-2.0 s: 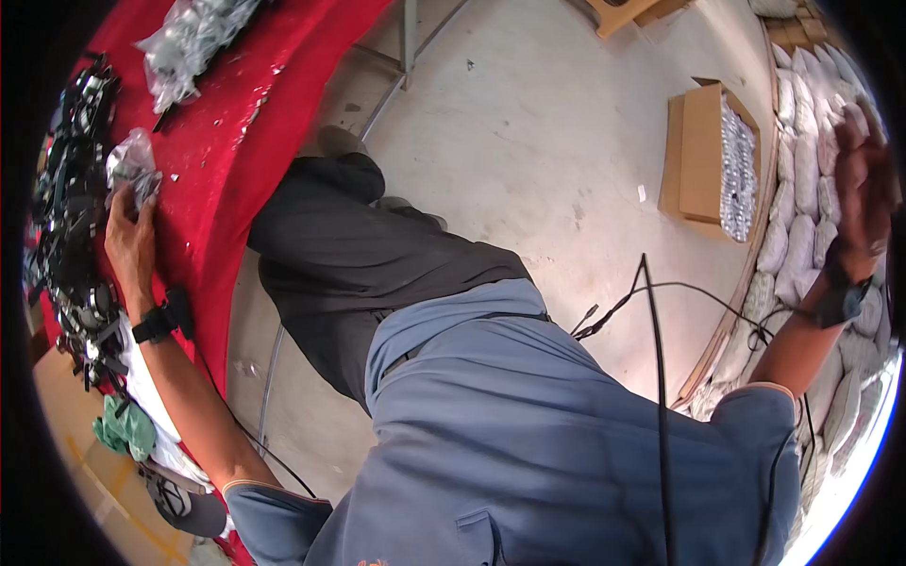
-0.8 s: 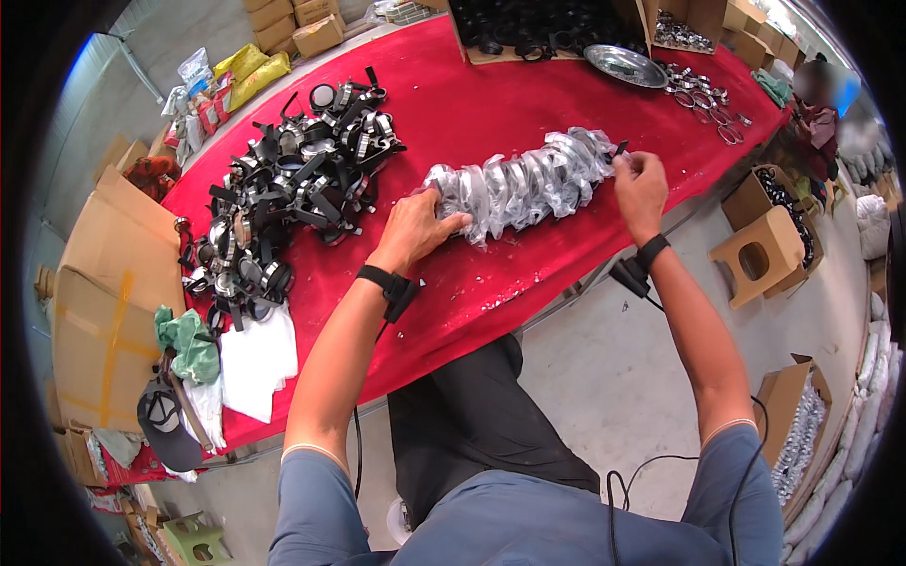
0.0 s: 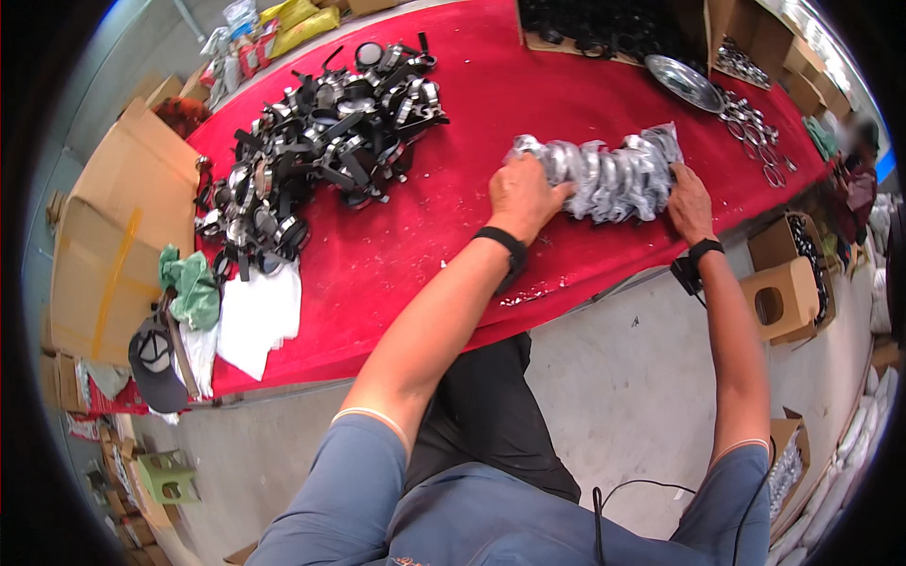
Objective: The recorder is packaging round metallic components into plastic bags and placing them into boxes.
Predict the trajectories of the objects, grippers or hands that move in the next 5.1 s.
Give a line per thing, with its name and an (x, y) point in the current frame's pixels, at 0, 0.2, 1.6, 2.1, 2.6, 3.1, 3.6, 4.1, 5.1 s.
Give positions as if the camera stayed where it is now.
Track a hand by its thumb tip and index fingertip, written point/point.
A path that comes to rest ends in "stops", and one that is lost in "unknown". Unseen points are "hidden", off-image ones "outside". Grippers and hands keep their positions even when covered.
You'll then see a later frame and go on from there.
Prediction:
bagged round metal lid: (528, 153) (526, 155) (517, 179) stops
round metal lid with black handle: hidden hidden (372, 166) (393, 235) (411, 264) (352, 268) (375, 231) (414, 221) (428, 216)
clear plastic bag: hidden hidden hidden hidden hidden (250, 300) (320, 301) (362, 269) (372, 289)
left hand: (570, 187)/(532, 170) (573, 193)/(538, 175) (365, 164)/(375, 169) (352, 333)/(354, 330) (250, 332)/(248, 327) (241, 311)/(237, 309) (259, 307)/(255, 307) (225, 304)/(223, 284) (325, 290)/(338, 299)
right hand: (680, 185)/(674, 165) (679, 176)/(682, 151) (442, 198)/(429, 204) (383, 283)/(360, 297) (397, 323)/(384, 330) (334, 325)/(335, 319) (340, 290)/(348, 277) (379, 275)/(386, 258) (397, 284)/(411, 272)

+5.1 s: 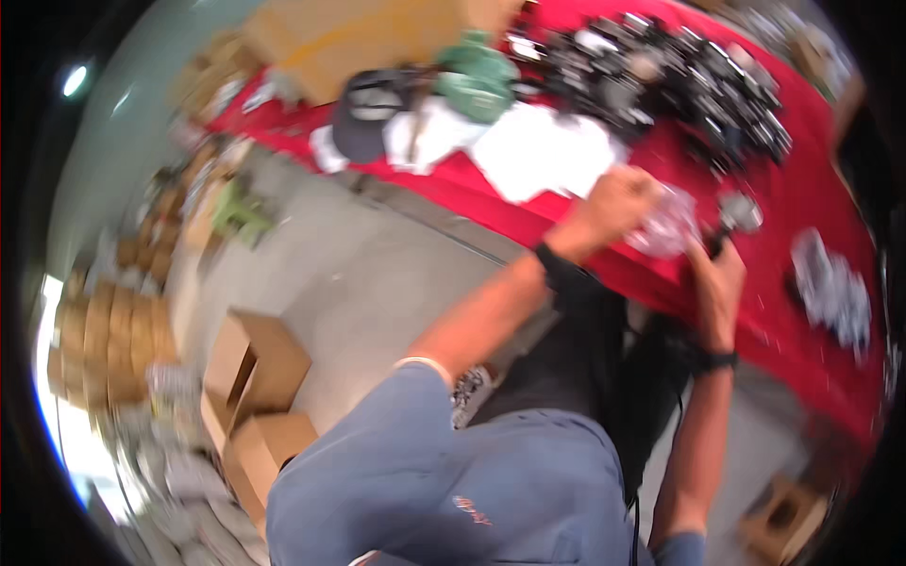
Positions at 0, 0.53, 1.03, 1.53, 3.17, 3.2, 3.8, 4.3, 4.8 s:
round metal lid with black handle: (738, 214) (685, 259) (691, 250) (717, 233) (799, 246) stops
clear plastic bag: (665, 222) (691, 228) (701, 242) (722, 233) (794, 245) stops
round metal lid with black handle: hidden hidden hidden hidden (762, 220) (768, 237) (759, 240) (749, 254) (738, 251)
clear plastic bag: hidden hidden hidden hidden hidden hidden hidden (552, 133) (712, 244)
left hand: (658, 190)/(654, 205) (680, 228)/(688, 221) (694, 252)/(704, 248) (705, 277)/(701, 260) (736, 194)/(735, 182) (735, 216)/(734, 205) (588, 215)/(589, 198) (547, 135)/(547, 128) (698, 204)/(707, 220)
right hand: (694, 237)/(701, 239) (669, 309)/(667, 326) (664, 284)/(668, 294) (694, 284)/(701, 259) (757, 246)/(734, 241) (761, 240)/(735, 231) (748, 284)/(726, 272) (753, 301)/(729, 292) (757, 272)/(716, 253)

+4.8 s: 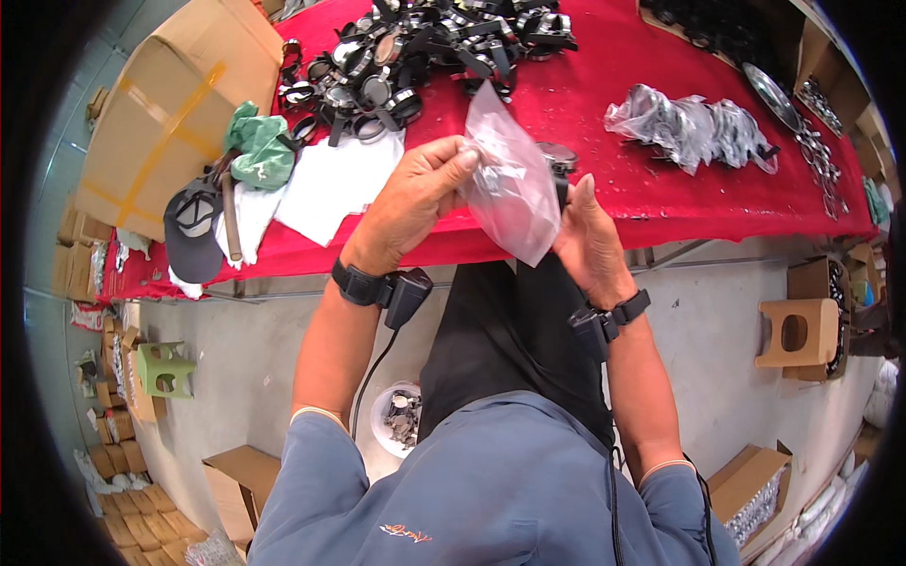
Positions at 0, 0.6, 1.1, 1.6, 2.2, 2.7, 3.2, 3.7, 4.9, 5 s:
round metal lid with black handle: (555, 161) (614, 169) (626, 165) (670, 177) (589, 215) (585, 212) (590, 212) (574, 215) (585, 218) (584, 218)
clear plastic bag: (510, 177) (567, 165) (564, 230) (591, 229) (582, 194) (575, 190) (593, 197) (585, 199) (593, 207) (592, 208)
left hand: (470, 150)/(493, 157) (522, 178)/(534, 180) (549, 220)/(543, 224) (565, 204)/(558, 207) (549, 168)/(546, 173) (555, 178)/(554, 178) (573, 208)/(571, 205) (564, 221)/(573, 216) (575, 237)/(580, 231) (573, 238)/(579, 232)
right hand: (586, 169)/(534, 177) (614, 186)/(607, 171) (588, 210)/(593, 204) (632, 210)/(639, 216) (591, 267)/(601, 276) (578, 270)/(595, 273) (574, 257)/(592, 267) (561, 256)/(581, 265) (573, 251)/(582, 270) (572, 252)/(583, 272)

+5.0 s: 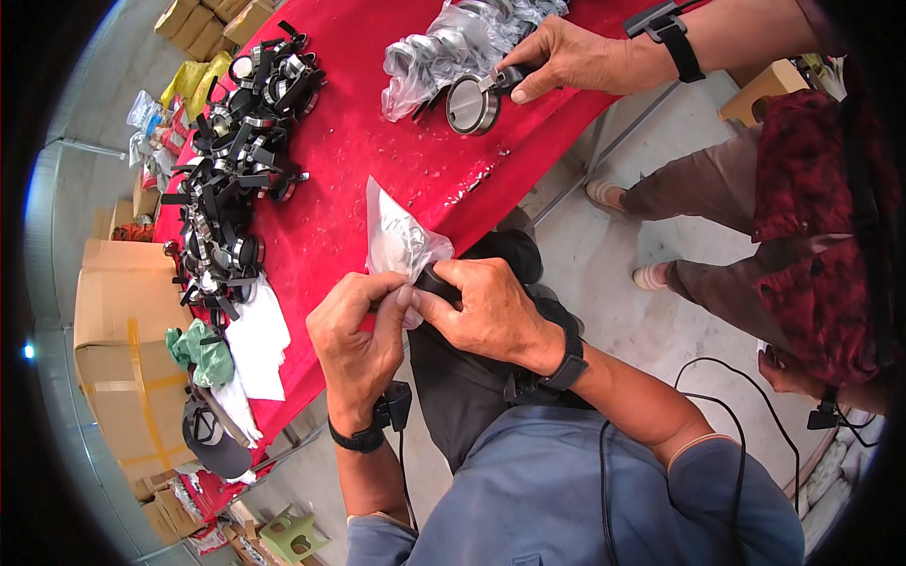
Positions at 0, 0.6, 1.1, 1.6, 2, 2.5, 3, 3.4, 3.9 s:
round metal lid with black handle: (405, 252) (387, 247) (382, 229) (347, 264) (362, 221) (353, 238) (281, 325) (314, 297) (341, 271)
clear plastic bag: (399, 239) (389, 238) (381, 236) (354, 272) (366, 228) (359, 241) (282, 321) (320, 302) (347, 280)
left hand: (399, 289)/(397, 281) (394, 292)/(391, 283) (425, 308)/(425, 297) (399, 295)/(393, 282) (409, 274)/(403, 265) (394, 303)/(400, 272) (311, 347)/(307, 312) (362, 336)/(340, 303) (397, 322)/(371, 291)
right hand: (415, 297)/(449, 297) (420, 316)/(428, 295) (409, 270)/(408, 259) (378, 260)/(391, 243) (389, 238)/(403, 234) (393, 273)/(387, 275) (433, 286)/(433, 237) (454, 294)/(446, 271) (393, 325)/(387, 301)

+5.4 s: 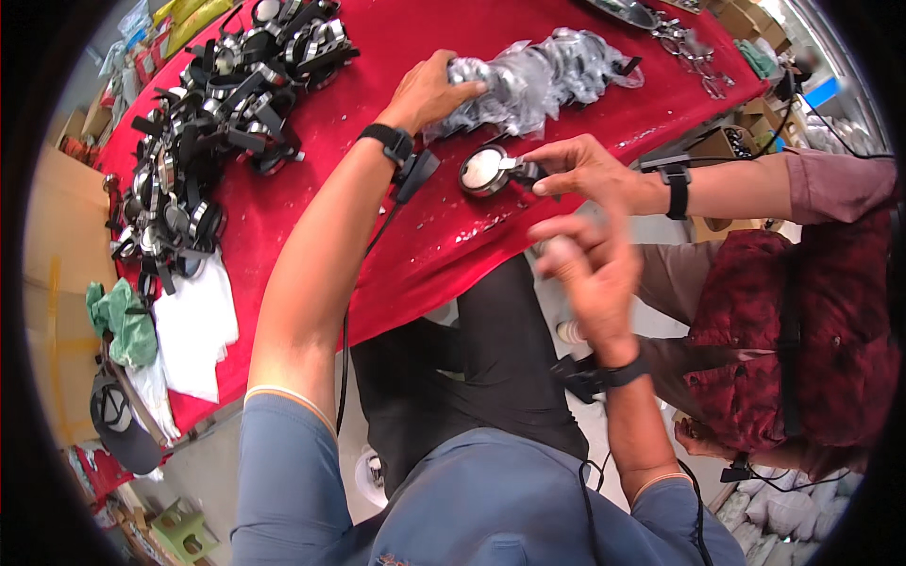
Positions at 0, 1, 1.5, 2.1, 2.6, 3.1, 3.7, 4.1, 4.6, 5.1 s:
round metal lid with black handle: hidden hidden (201, 230) (201, 230) (208, 227) (251, 202) (239, 219) (302, 238) (304, 213) (244, 198)
clear plastic bag: hidden hidden hidden hidden hidden (178, 328) (147, 331) (114, 331) (81, 310) (173, 272)
round metal lid with black handle: hidden hidden hidden hidden hidden (266, 158) (275, 182) stops
left hand: (487, 88)/(450, 55) (460, 61)/(432, 47) (193, 374)/(177, 363) (181, 367)/(176, 366) (185, 354)/(176, 346) (193, 349)/(190, 349) (137, 347)/(136, 343) (106, 352)/(107, 352) (76, 342)/(79, 336) (191, 283)/(190, 278)
right hand: (551, 240)/(585, 175) (474, 293)/(475, 292) (442, 296)/(445, 293) (316, 290)/(314, 280) (213, 230)/(210, 221) (281, 183)/(279, 182) (280, 198)/(271, 194) (353, 248)/(327, 233) (334, 241)/(326, 220) (236, 272)/(248, 211)

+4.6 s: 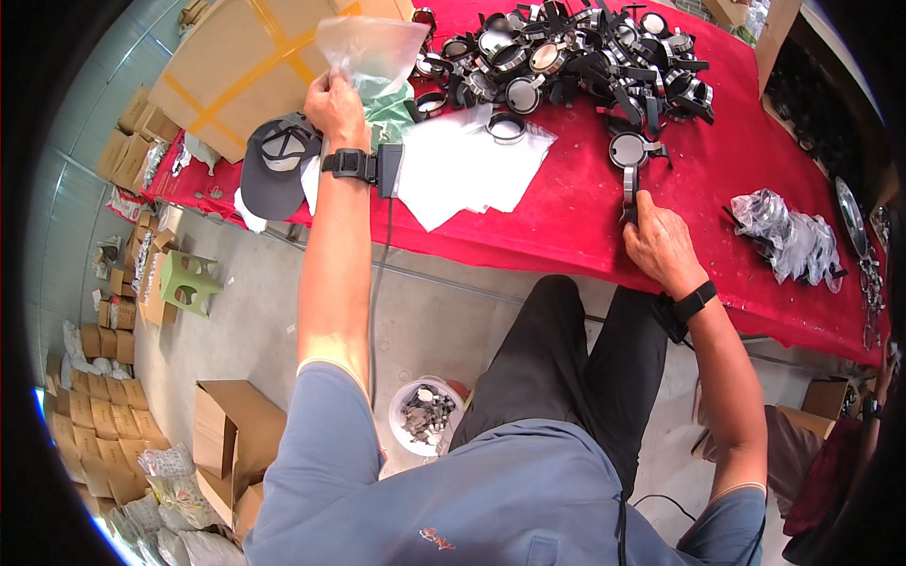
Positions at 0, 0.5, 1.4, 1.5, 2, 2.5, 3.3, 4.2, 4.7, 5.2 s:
round metal lid with black handle: (630, 190) (654, 149) (714, 221) (718, 225) (663, 321) (687, 285) (707, 237) (748, 207) (758, 214) (771, 220)
clear plastic bag: (371, 57) (559, 127) (646, 236) (650, 242) (680, 272) (688, 276) (704, 245) (748, 204) (757, 210) (766, 220)
left hand: (341, 68)/(344, 69) (565, 147)/(561, 144) (630, 204)/(627, 204) (631, 205)/(628, 205) (668, 247)/(669, 241) (672, 278)/(679, 268) (686, 290)/(679, 276) (731, 214)/(730, 212) (752, 238)/(745, 226) (729, 220)/(728, 201)
right hand: (632, 225)/(640, 208) (617, 179)/(634, 155) (674, 248)/(696, 230) (689, 251)/(702, 236) (732, 321)/(699, 261) (721, 309)/(707, 286) (685, 284)/(706, 252) (706, 270)/(720, 249) (747, 280)/(753, 274) (755, 287)/(763, 279)

